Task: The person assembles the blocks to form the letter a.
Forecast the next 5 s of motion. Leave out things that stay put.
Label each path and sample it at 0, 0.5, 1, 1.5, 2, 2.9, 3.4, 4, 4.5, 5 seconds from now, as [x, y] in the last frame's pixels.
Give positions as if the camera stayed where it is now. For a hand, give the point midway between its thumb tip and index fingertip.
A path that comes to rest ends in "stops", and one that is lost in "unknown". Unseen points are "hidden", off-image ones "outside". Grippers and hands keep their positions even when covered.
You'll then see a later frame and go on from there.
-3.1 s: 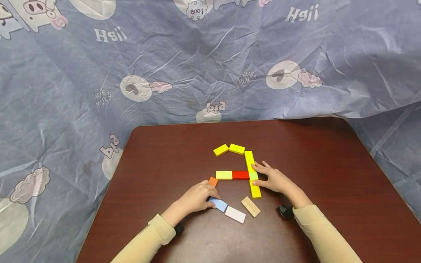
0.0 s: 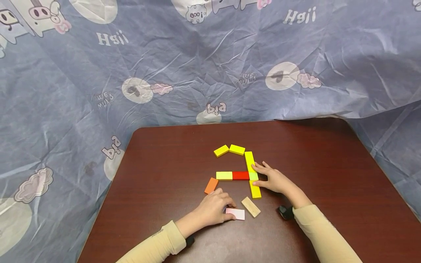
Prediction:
natural wood block: [251, 207] [251, 207] [251, 207] [251, 207] [251, 207] [251, 207] [251, 207] [251, 206] [257, 209] [260, 212]
left hand: [239, 212] [221, 190] [220, 192] unknown
right hand: [257, 175] [257, 174] [256, 174] [257, 174] [257, 174] [275, 172] [262, 199] [255, 209] [262, 211] [265, 213]

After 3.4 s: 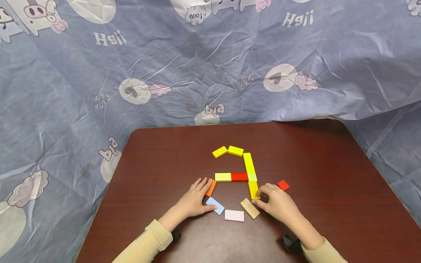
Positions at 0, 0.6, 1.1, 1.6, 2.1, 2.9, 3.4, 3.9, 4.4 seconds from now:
natural wood block: [250, 208] [250, 208] [257, 211] [260, 213] stops
small red square block: [283, 186] [283, 186] [283, 186] [283, 186] [283, 185] [270, 184] [245, 197] [243, 200] [245, 200]
right hand: [261, 200] [254, 210] [261, 212] [264, 214] [287, 184] [273, 185] [248, 198] [246, 202] [245, 201]

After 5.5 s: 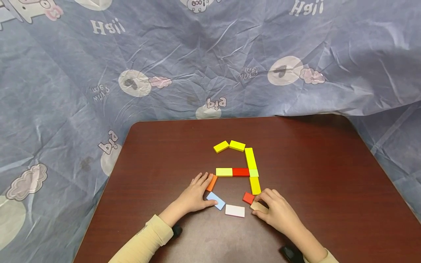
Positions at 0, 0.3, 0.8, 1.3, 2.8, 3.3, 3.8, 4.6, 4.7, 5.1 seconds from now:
right hand: [259, 208] [264, 212] [267, 208] [267, 207] [241, 208] [241, 206] [240, 205] [260, 176] stops

